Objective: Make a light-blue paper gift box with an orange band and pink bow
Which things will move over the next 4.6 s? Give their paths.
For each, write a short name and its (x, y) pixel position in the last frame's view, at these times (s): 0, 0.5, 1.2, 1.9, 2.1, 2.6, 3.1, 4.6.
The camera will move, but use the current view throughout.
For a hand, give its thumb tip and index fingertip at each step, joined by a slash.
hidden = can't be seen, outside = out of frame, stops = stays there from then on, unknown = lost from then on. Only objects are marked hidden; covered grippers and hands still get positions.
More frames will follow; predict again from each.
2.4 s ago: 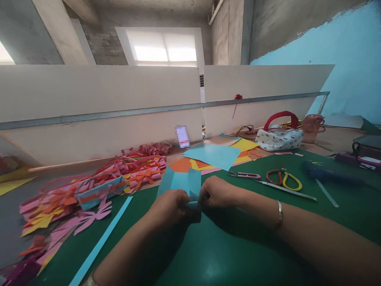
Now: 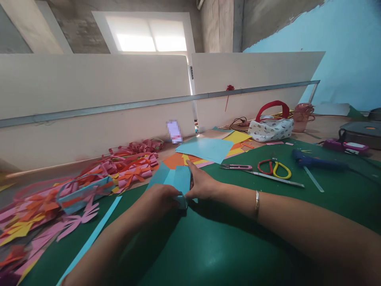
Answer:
folded light-blue paper sheet: (175, 181) (170, 179) (162, 174) (159, 173) (160, 174) (158, 174) (161, 174) (165, 177)
right hand: (183, 202)/(187, 159) (184, 201)/(173, 167) (187, 201)/(169, 173) (189, 193)/(175, 170) (191, 193)/(179, 176) (190, 193)/(188, 195) (193, 186)/(186, 178) (192, 191)/(191, 193)

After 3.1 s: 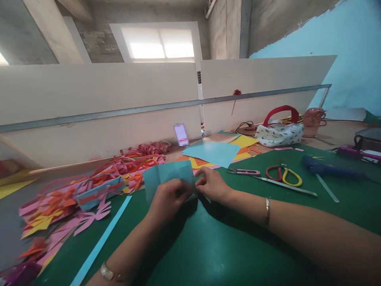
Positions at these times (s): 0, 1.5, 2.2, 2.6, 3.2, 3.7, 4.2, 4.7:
left hand: (191, 192)/(192, 193) (183, 200)/(195, 198) (184, 198)/(195, 196) (186, 199)/(192, 198) (192, 201)/(197, 202) (187, 194)/(190, 199) (190, 192)/(191, 196) (186, 191)/(188, 190)
right hand: (200, 189)/(193, 181) (199, 194)/(199, 196) (199, 197)/(201, 197) (202, 197)/(203, 200) (197, 202)/(200, 201) (199, 199)/(199, 205) (203, 203)/(199, 205) (199, 201)/(198, 202)

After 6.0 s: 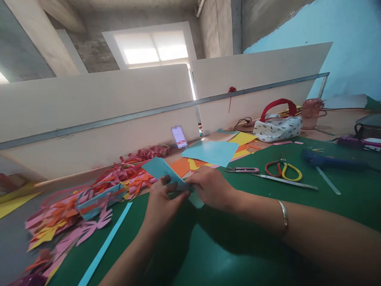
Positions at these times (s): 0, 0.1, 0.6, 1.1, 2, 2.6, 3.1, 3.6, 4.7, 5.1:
folded light-blue paper sheet: (170, 176) (168, 173) (172, 167) (171, 167) (170, 166) (170, 167) (172, 175) (181, 176) (179, 196) (178, 194)
left hand: (188, 191)/(187, 192) (188, 190)/(187, 191) (185, 184)/(181, 184) (183, 185)/(180, 184) (187, 188)/(187, 188) (188, 191)/(188, 189) (189, 196)/(183, 194) (192, 195)/(181, 183) (190, 239)/(187, 243) (195, 220)/(189, 231)
right hand: (193, 186)/(187, 189) (193, 184)/(187, 189) (194, 183)/(188, 184) (192, 185)/(185, 184) (192, 184)/(188, 184) (194, 186)/(184, 180) (191, 188)/(186, 192) (194, 187)/(194, 188) (201, 211)/(196, 217) (198, 208)/(197, 213)

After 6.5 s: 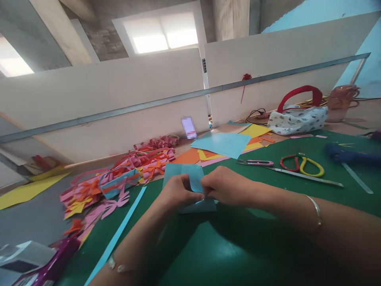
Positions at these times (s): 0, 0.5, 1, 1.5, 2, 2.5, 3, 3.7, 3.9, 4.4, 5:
folded light-blue paper sheet: (192, 180) (192, 181) (190, 169) (184, 167) (178, 158) (185, 157) (188, 157) (191, 157) (189, 155) (187, 154) (192, 153)
left hand: (203, 197)/(200, 191) (204, 196)/(200, 188) (200, 174)/(190, 165) (203, 189)/(200, 188) (198, 175)/(198, 174) (203, 178)/(201, 176) (200, 181)/(203, 179) (201, 180)/(204, 182) (200, 180)/(202, 182) (198, 183)/(197, 187) (198, 185)/(191, 191)
right hand: (211, 193)/(212, 198) (210, 193)/(212, 197) (209, 178)/(202, 173) (206, 183)/(187, 155) (204, 173)/(192, 156) (203, 174)/(194, 165) (204, 173)/(200, 175) (208, 175)/(203, 171) (208, 176)/(205, 178) (206, 179)/(204, 184) (204, 184)/(198, 189)

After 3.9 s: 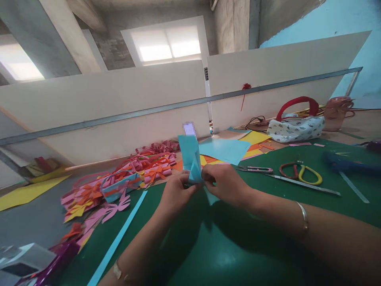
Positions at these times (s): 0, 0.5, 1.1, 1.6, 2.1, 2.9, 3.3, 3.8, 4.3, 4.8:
folded light-blue paper sheet: (192, 160) (190, 159) (194, 159) (198, 168) (212, 167) (217, 166) (217, 166) (216, 166) (213, 164) (208, 162)
left hand: (202, 186)/(204, 188) (199, 188)/(199, 192) (199, 190)/(193, 196) (195, 196)/(194, 202) (205, 206)/(206, 212) (213, 212)/(211, 209) (212, 210)/(209, 211) (210, 209)/(210, 209) (203, 201)/(209, 200) (200, 177)/(191, 174)
right hand: (209, 181)/(206, 183) (208, 184)/(205, 190) (205, 189)/(200, 194) (206, 178)/(195, 174) (210, 195)/(208, 194) (213, 195)/(210, 194) (213, 199)/(210, 197) (217, 191)/(210, 192) (208, 196)/(205, 196) (209, 167)/(207, 165)

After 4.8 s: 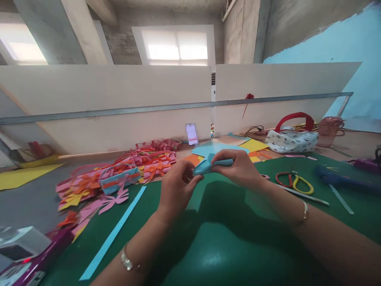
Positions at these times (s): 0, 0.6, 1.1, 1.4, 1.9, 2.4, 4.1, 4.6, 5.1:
folded light-blue paper sheet: (212, 163) (211, 165) (211, 165) (211, 165) (211, 167) (212, 171) (211, 168) (213, 171) (215, 170)
dark-blue hot glue gun: (342, 178) (342, 178) (342, 178) (342, 178) (342, 178) (342, 178) hidden (263, 199) (229, 208)
left hand: (203, 177)/(195, 172) (199, 175)/(196, 175) (200, 174)/(197, 171) (200, 174)/(197, 173) (198, 174)/(198, 174) (204, 173)/(196, 165) (198, 171)/(197, 159) (201, 174)/(201, 162) (202, 176)/(203, 164)
right hand: (213, 168)/(211, 166) (212, 170)/(209, 162) (213, 169)/(204, 159) (213, 168)/(205, 154) stops

